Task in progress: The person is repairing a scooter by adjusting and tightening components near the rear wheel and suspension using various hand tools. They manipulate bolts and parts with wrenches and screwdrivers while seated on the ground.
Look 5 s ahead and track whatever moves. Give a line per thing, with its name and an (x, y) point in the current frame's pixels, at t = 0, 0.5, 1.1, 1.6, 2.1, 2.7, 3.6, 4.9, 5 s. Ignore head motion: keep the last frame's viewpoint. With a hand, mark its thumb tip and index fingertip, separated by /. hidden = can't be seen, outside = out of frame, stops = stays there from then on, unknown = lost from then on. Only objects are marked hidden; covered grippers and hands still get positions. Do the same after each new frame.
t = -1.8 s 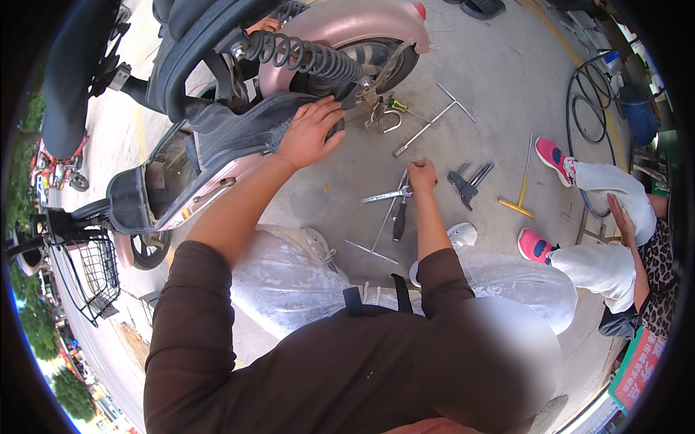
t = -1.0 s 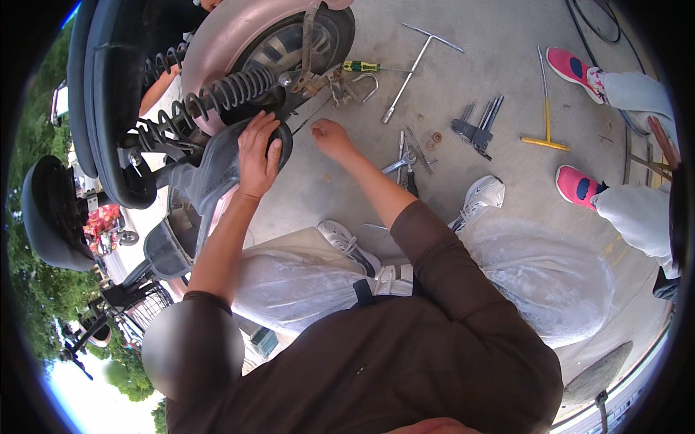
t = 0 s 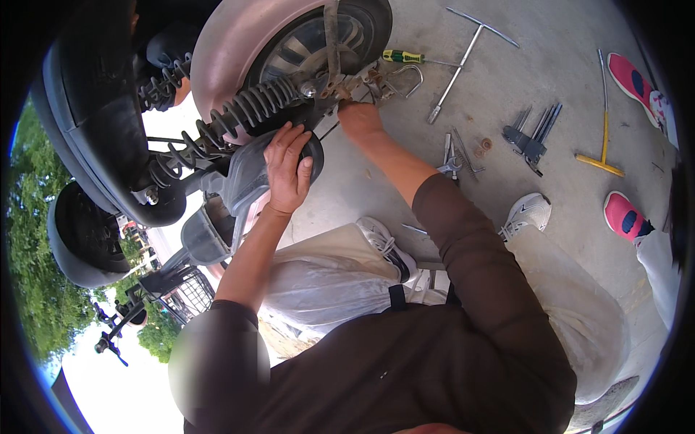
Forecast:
silver T-handle socket wrench: (446, 157) (446, 157) (446, 157) (446, 157) (446, 157) (446, 157) (446, 157) (447, 183) (447, 183)
left hand: (313, 156)/(308, 135) (314, 156)/(308, 135) (314, 152)/(309, 131) (322, 148)/(315, 128) (326, 144)/(319, 126) (330, 140)/(322, 123) (325, 137)/(318, 120) (320, 140)/(313, 121) (320, 141)/(313, 122)
right hand: (347, 113)/(346, 112) (349, 111)/(349, 109) (346, 108)/(355, 103) (381, 13)/(375, 23) (360, 9)/(363, 11) outside/(363, 3) (440, 59)/(447, 56) (444, 193)/(448, 193) (444, 194)/(448, 193)

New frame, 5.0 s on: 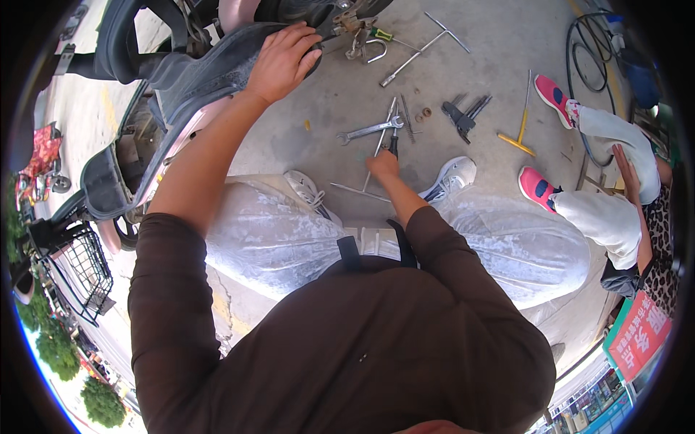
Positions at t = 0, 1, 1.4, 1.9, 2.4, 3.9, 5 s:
silver T-handle socket wrench: (378, 150) (428, 38) (414, 23) (417, 18) (407, 17) stops
yellow T-handle wrench: (526, 116) (526, 116) (526, 116) (526, 116) (526, 114) (413, 14) (413, 14)
black-handled screwdriver: (394, 139) (394, 139) (394, 139) (394, 139) (394, 139) (394, 145) (376, 103)
right hand: (375, 158)/(378, 159) (422, 55)/(421, 55) (419, 32)/(418, 28) (447, 41)/(446, 37) (514, 122)/(521, 124) (388, 148)/(389, 143) (380, 105)/(374, 101)

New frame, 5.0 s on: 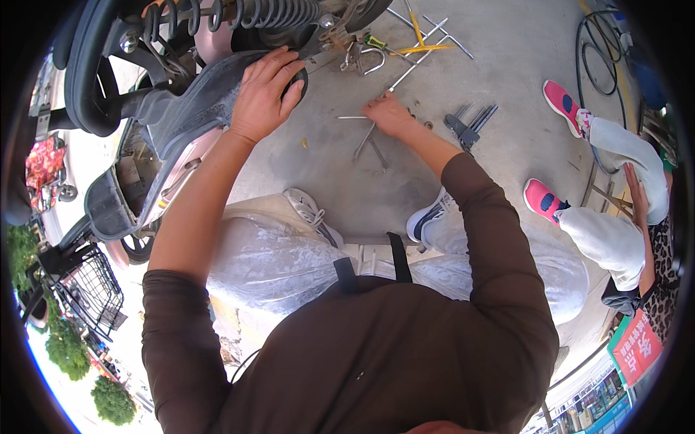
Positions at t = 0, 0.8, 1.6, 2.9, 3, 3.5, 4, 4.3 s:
silver open-end wrench: (366, 138) (399, 45) (393, 20) hidden hidden hidden hidden hidden
black-handled screwdriver: (375, 117) (425, 69) hidden hidden hidden hidden hidden hidden
wooden folding stool with blue woven seat: hidden hidden hidden hidden hidden (390, 264) (386, 295) (388, 304)
left hand: (299, 82)/(302, 63) (299, 86)/(302, 66) (300, 88)/(301, 68) (345, 207)/(359, 180) (324, 227)/(339, 197) (314, 231)/(327, 194) (330, 234)/(334, 201) (363, 236)/(370, 207)
right hand: (380, 118)/(373, 114) (417, 63)/(407, 58) (410, 38)/(408, 38) (363, 252)/(370, 252) (359, 246)/(367, 246) (370, 255)/(380, 256) (371, 272)/(376, 270) (370, 282)/(373, 278)

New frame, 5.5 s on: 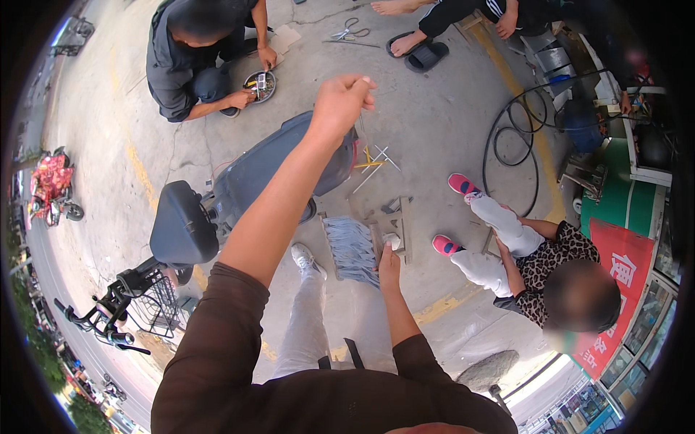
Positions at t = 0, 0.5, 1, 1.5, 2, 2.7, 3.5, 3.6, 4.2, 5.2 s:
wooden folding stool with blue woven seat: (361, 247) (489, 174) (464, 18) outside outside (163, 45) (218, 82) (234, 75) (280, 44) hidden
left hand: (361, 79)/(367, 85) (326, 81)/(334, 87) (336, 100)/(340, 107) (345, 119)/(340, 105) (348, 133)/(340, 120) (352, 110)/(339, 107) outside (275, 22)/(276, 27) (278, 75)/(277, 81) (270, 36)/(262, 43)
right hand: (391, 242)/(379, 260) (471, 171)/(452, 190) (473, 57)/(467, 86) outside/(415, 11) outside (220, 69)/(240, 60) (257, 58)/(254, 64) (266, 53)/(264, 57) (297, 34)/(297, 38) (301, 52)/(302, 55)

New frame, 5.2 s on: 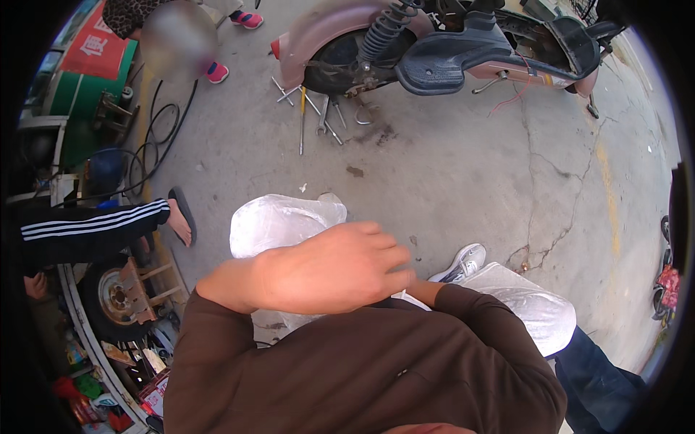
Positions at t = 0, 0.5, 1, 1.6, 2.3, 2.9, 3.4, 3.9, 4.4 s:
wooden folding stool with blue woven seat: hidden hidden (385, 288) (384, 252) stops
left hand: (371, 285)/(397, 272) (348, 286)/(357, 269) (317, 270)/(335, 254) (381, 204)/(386, 204) (389, 180)/(392, 186) stops
right hand: (369, 282)/(372, 278) (399, 226)/(403, 225) (370, 286)/(376, 289) (377, 228)/(381, 234) (438, 79)/(424, 74) (434, 71)/(419, 62) (434, 69)/(421, 59) (431, 76)/(419, 64) (434, 68)/(421, 60)

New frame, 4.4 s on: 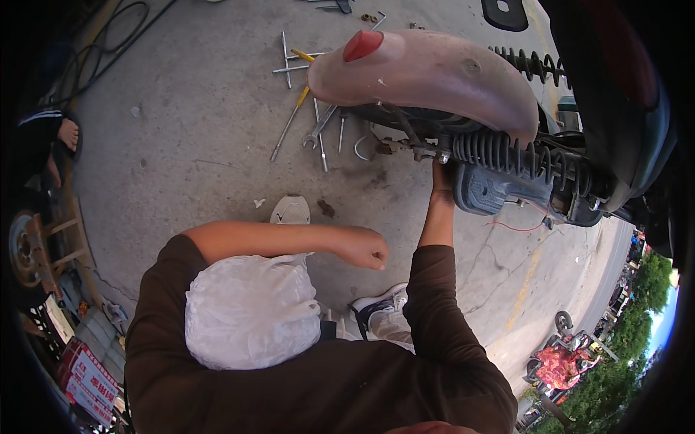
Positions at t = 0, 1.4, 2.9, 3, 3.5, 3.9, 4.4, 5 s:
left hand: (380, 270)/(375, 266) (385, 273)/(380, 270) (363, 257)/(357, 257) (363, 257)/(357, 257) (374, 271)/(373, 273) (376, 281)/(377, 283) (371, 266)/(372, 268) (370, 263)/(370, 265)
right hand: (475, 155)/(468, 135) (480, 156)/(476, 135) (455, 148)/(450, 133) (455, 149)/(449, 134) (457, 157)/(452, 142) (460, 162)/(455, 147) (466, 167)/(461, 154) (469, 167)/(464, 153)

